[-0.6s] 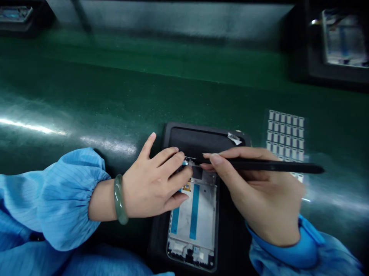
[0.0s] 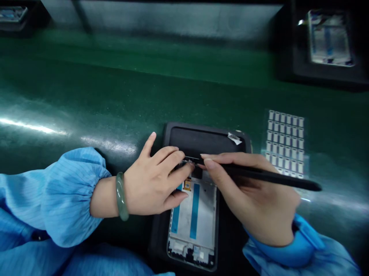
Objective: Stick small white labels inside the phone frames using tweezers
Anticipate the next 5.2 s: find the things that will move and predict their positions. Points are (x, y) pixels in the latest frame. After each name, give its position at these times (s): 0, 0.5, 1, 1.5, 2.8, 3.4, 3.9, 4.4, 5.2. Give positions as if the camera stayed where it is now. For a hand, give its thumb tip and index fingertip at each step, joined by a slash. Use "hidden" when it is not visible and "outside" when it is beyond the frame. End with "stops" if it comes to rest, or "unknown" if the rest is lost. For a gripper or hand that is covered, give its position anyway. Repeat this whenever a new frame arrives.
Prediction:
black tweezers: (257, 174) (263, 169) (257, 168) (258, 168) (259, 173) (253, 175) (257, 176) (256, 176) (256, 165)
right hand: (207, 161)/(211, 157) (214, 157)/(221, 154) (210, 156)/(215, 156) (211, 157)/(217, 156) (210, 161)/(217, 158) (203, 163)/(208, 158) (207, 161)/(213, 157) (206, 163)/(211, 156) (209, 155)/(214, 153)

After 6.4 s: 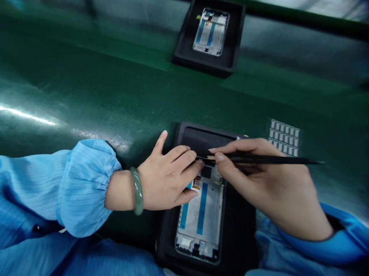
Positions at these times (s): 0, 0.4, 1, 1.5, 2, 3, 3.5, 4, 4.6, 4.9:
black tweezers: (261, 159) (259, 159) (265, 168) (265, 170) (253, 152) (253, 143) (357, 102) (358, 150) (361, 222) (344, 213)
worn black tray with phone frame: (208, 196) (208, 196) (208, 196) (208, 196) (208, 196) (204, 205) (292, 71) (229, 46) stops
black tray with phone frame: (209, 35) (209, 35) (209, 35) (209, 35) (209, 35) (209, 35) (157, 18) (154, 51) (188, 206) (189, 204)
left hand: (198, 189)/(202, 162) (199, 189)/(203, 162) (197, 189)/(202, 163) (197, 189)/(202, 163) (197, 190)/(202, 163) (197, 182)/(202, 163) (144, 57)/(148, 47) (150, 86)/(152, 85) outside/(211, 262) (262, 235)/(269, 212)
right hand: (215, 156)/(220, 152) (215, 154)/(218, 150) (217, 158)/(222, 154) (215, 158)/(219, 154) (209, 150)/(212, 148) (233, 139)/(233, 136) (354, 70)/(363, 96) unknown

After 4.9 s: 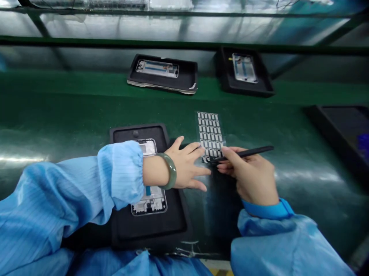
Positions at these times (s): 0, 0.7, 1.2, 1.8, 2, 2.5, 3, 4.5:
black tweezers: (242, 154) (239, 152) (175, 136) (173, 141) (173, 141) (173, 141) (173, 141) (180, 138)
black tray with phone frame: (148, 184) (148, 184) (152, 178) (151, 171) stops
small white label: hidden (207, 157) (144, 140) (141, 149) (141, 149) (142, 147) (142, 147) hidden
left hand: (206, 189)/(210, 172) (179, 185)/(181, 161) (144, 166)/(140, 154) (145, 168)/(140, 157) (145, 167)/(140, 156) (145, 167)/(143, 154) (143, 164)/(144, 153) (145, 160)/(147, 149)
right hand: (219, 147)/(224, 149) (227, 144)/(224, 146) (158, 133)/(162, 130) (150, 140)/(159, 143) (151, 141)/(158, 143) (151, 141)/(158, 143) (150, 141)/(158, 144) (157, 137)/(164, 135)

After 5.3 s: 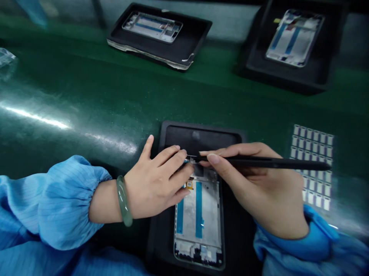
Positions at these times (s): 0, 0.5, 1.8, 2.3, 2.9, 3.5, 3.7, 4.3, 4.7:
black tweezers: (261, 163) (258, 167) (258, 166) (256, 165) (259, 164) (256, 163) (249, 165) (258, 164) (255, 161)

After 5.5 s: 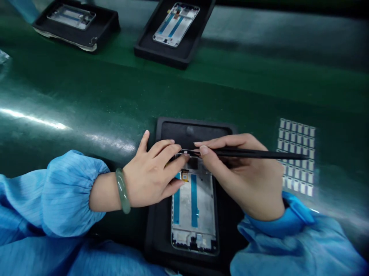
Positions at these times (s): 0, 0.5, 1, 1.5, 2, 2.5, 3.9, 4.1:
black tweezers: (247, 154) (248, 153) (246, 151) (241, 152) (238, 152) (239, 150) (231, 125) (254, 121)
left hand: (184, 177)/(187, 156) (184, 177)/(188, 156) (184, 177)/(187, 157) (184, 177)/(188, 156) (184, 177)/(187, 156) (184, 177)/(187, 156) (179, 176)/(185, 161) (184, 177)/(187, 146)
right hand: (199, 148)/(206, 146) (200, 148)/(209, 146) (198, 147)/(205, 145) (199, 146)/(205, 145) (197, 146)/(202, 145) (198, 145)/(204, 144) (214, 126)/(217, 123) (233, 122)/(235, 117)

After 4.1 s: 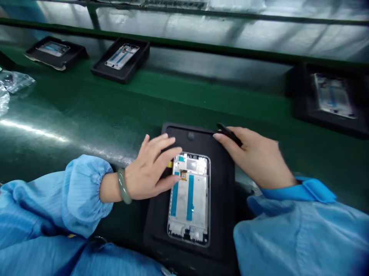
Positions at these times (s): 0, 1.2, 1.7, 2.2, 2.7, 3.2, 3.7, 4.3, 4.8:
black tweezers: (229, 134) (274, 133) (270, 102) outside (310, 206) (302, 205) (314, 191) (225, 160) (223, 163)
black tray with phone frame: (191, 196) (189, 186) (224, 80) (231, 77) stops
black tray with phone frame: (121, 60) (121, 60) (100, 56) (110, 86) (173, 176) (172, 177) (178, 181) (184, 198) (186, 194)
small white label: hidden hidden hidden hidden hidden (252, 195) (252, 170) (180, 153) (178, 157)
left hand: (177, 175)/(179, 150) (172, 157)/(163, 117) (108, 79)/(103, 72) (131, 111)/(124, 107) (211, 269)/(200, 230) (244, 236)/(242, 204) (176, 165)/(183, 138) (178, 187)/(174, 164) (181, 186)/(174, 164)
right hand: (215, 135)/(217, 132) (245, 123)/(252, 120) (256, 93)/(261, 98) outside/(358, 174) (274, 186)/(279, 189) (279, 187)/(278, 186) (307, 179)/(280, 172) (196, 150)/(208, 156) (192, 153)/(204, 159)

